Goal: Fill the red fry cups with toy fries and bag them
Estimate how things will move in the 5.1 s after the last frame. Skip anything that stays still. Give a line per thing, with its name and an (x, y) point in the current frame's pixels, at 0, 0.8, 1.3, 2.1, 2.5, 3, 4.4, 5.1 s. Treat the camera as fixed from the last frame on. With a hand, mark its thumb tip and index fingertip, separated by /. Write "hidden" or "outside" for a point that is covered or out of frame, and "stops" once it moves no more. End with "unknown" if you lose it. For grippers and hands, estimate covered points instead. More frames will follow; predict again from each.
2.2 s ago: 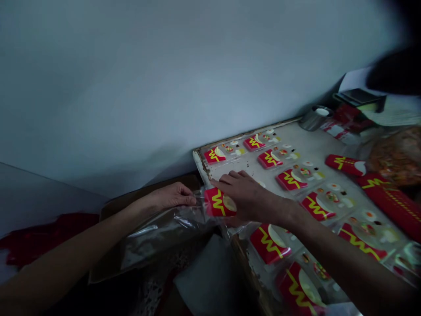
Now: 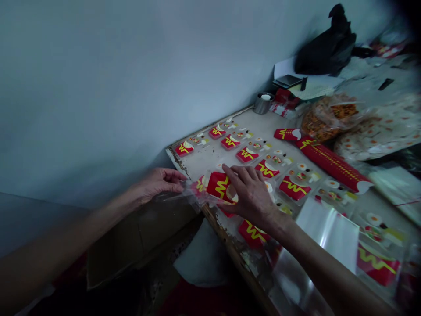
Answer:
clear toy tray with red fry cup: (228, 188) (218, 191) (211, 204) (225, 189) (237, 187) (241, 186) (204, 153) (196, 162)
clear plastic bag: (179, 201) (174, 215) (172, 220) (191, 176) (224, 184) (234, 183) (203, 154) (193, 164)
left hand: (185, 189)/(183, 183) (181, 216)/(173, 209) (184, 206)/(178, 211) (216, 177)/(220, 170) (222, 186)/(225, 174) (225, 174)/(224, 173) (220, 157)/(217, 147) (315, 198)/(306, 199)
right hand: (221, 200)/(224, 166) (211, 204)/(211, 166) (211, 215)/(199, 186) (214, 200)/(225, 167) (237, 212)/(253, 186) (241, 216)/(257, 198) (233, 144)/(236, 147) (338, 201)/(346, 167)

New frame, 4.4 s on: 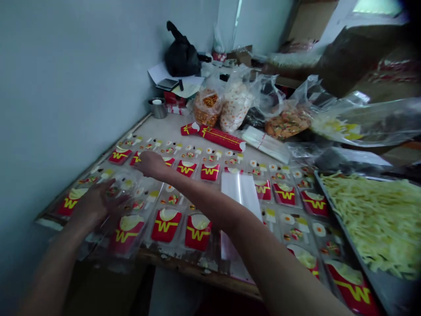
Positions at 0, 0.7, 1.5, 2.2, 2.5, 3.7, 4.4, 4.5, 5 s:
clear toy tray with red fry cup: (105, 195) (104, 204) stops
clear toy tray with red fry cup: (78, 195) (78, 195) (84, 194) (33, 235) (72, 250) (167, 208) (174, 204) (174, 205) (161, 209)
clear plastic bag: (104, 197) (100, 208) stops
clear plastic bag: hidden (234, 215) outside outside outside (127, 221) (155, 206) (159, 206) (150, 209)
left hand: (130, 188)/(122, 177) (220, 176)/(218, 179) outside (36, 300)/(26, 310) (31, 295)/(33, 295) (148, 218)/(146, 203) (155, 204)/(158, 203) (159, 203)/(162, 202) (163, 205)/(163, 205)
right hand: (135, 167)/(139, 169) (228, 172)/(221, 146) (99, 196)/(61, 195) (57, 239)/outside (83, 264)/(47, 246) (156, 225)/(167, 193) (180, 230)/(186, 206) (179, 228)/(185, 204) (169, 229)/(170, 196)

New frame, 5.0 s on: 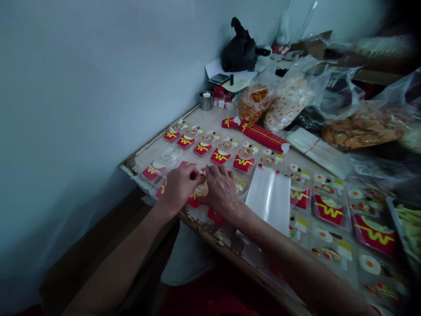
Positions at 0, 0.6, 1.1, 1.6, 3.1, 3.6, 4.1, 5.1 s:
clear toy tray with red fry cup: (197, 178) (163, 173) (139, 156) (135, 158) stops
clear toy tray with red fry cup: (195, 199) (195, 199) (195, 199) (195, 199) (198, 189) (193, 173) (194, 176) (199, 214)
clear plastic bag: (190, 175) (161, 173) (137, 159) (133, 160) stops
clear plastic bag: hidden hidden hidden hidden (149, 219) (140, 240) (148, 252) (141, 257)
left hand: (199, 176)/(199, 177) (191, 180)/(192, 175) (150, 155)/(143, 140) unknown
right hand: (200, 196)/(205, 171) (189, 177)/(195, 181) (177, 132)/(180, 136) (284, 178)/(283, 178) (207, 196)/(186, 186) (198, 188)/(176, 159) (196, 189)/(178, 158) (206, 228)/(182, 201)

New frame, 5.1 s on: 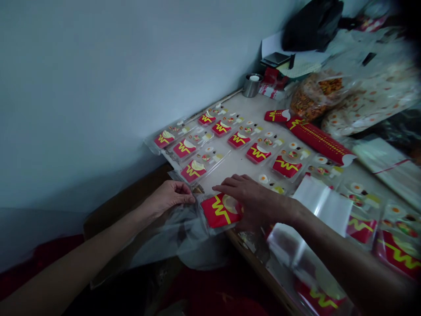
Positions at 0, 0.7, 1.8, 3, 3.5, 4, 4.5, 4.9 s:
clear toy tray with red fry cup: (228, 209) (241, 195) (238, 172) (230, 166) (196, 158) (172, 129) stops
clear plastic bag: (168, 233) (190, 201) (220, 168) (229, 166) (198, 160) (169, 131) stops
clear plastic bag: hidden hidden hidden hidden hidden hidden (290, 216) (244, 192)
left hand: (197, 201)/(190, 198) (222, 191)/(224, 189) (224, 175)/(224, 161) (236, 167)/(236, 168) (212, 181)/(215, 146) unknown
right hand: (235, 226)/(213, 191) (240, 208)/(232, 174) (238, 199)/(252, 169) (262, 179)/(257, 185) (227, 157)/(227, 162) (292, 125)/(289, 128) (335, 178)/(338, 159) (275, 168)/(267, 163)

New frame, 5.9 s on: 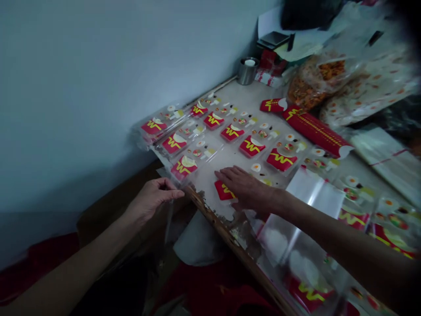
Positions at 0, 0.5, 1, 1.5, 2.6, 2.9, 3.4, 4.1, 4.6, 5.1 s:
clear toy tray with red fry cup: (234, 187) (222, 171) (226, 207) (242, 206) (214, 156) (212, 158) (186, 169) (173, 140) stops
clear plastic bag: (166, 218) (168, 226) (156, 230) (196, 195) (209, 156) (212, 158) (186, 169) (170, 142) stops
clear plastic bag: hidden hidden hidden hidden hidden hidden hidden hidden (287, 211) (247, 208)
left hand: (184, 193)/(172, 194) (183, 208)/(173, 201) (193, 201)/(191, 188) (234, 194)/(239, 187) (197, 148)/(199, 147) (206, 154)/(209, 158) (225, 171)/(228, 172) (236, 153)/(233, 148) (300, 179)/(290, 179) (266, 172)/(255, 175)
right hand: (236, 208)/(218, 177) (219, 187)/(209, 150) (224, 225)/(209, 187) (240, 223)/(235, 177) (252, 164)/(253, 160) (248, 171)/(248, 174) (218, 166)/(221, 170) (249, 129)/(248, 119) (380, 191)/(408, 165) (278, 152)/(267, 148)

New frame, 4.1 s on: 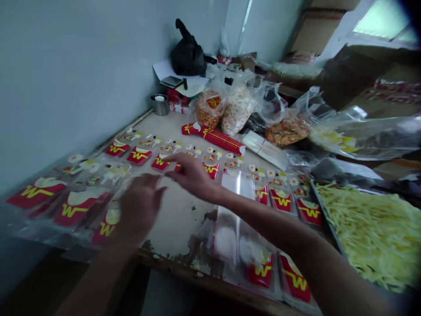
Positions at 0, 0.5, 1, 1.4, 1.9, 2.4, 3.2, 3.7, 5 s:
clear toy tray with red fry cup: (186, 164) (186, 164) (186, 164) (186, 165) (187, 168) (186, 158) (212, 203) (217, 193) (207, 193)
clear plastic bag: hidden (228, 214) (194, 236) (168, 236) (161, 231) (166, 249) (155, 283) (176, 186) (195, 192)
left hand: (166, 187)/(164, 182) (225, 184)/(220, 186) (196, 194)/(192, 198) (170, 197)/(166, 201) (161, 199)/(160, 209) (167, 210)/(153, 215) (187, 212)/(183, 207) (203, 194)/(203, 179) (203, 195)/(207, 200)
right hand: (165, 165)/(162, 156) (259, 176)/(261, 157) (198, 174)/(191, 172) (196, 171)/(175, 165) (198, 173)/(172, 168) (190, 172)/(165, 146) (220, 217)/(191, 196) (210, 208)/(205, 176) (230, 197)/(227, 198)

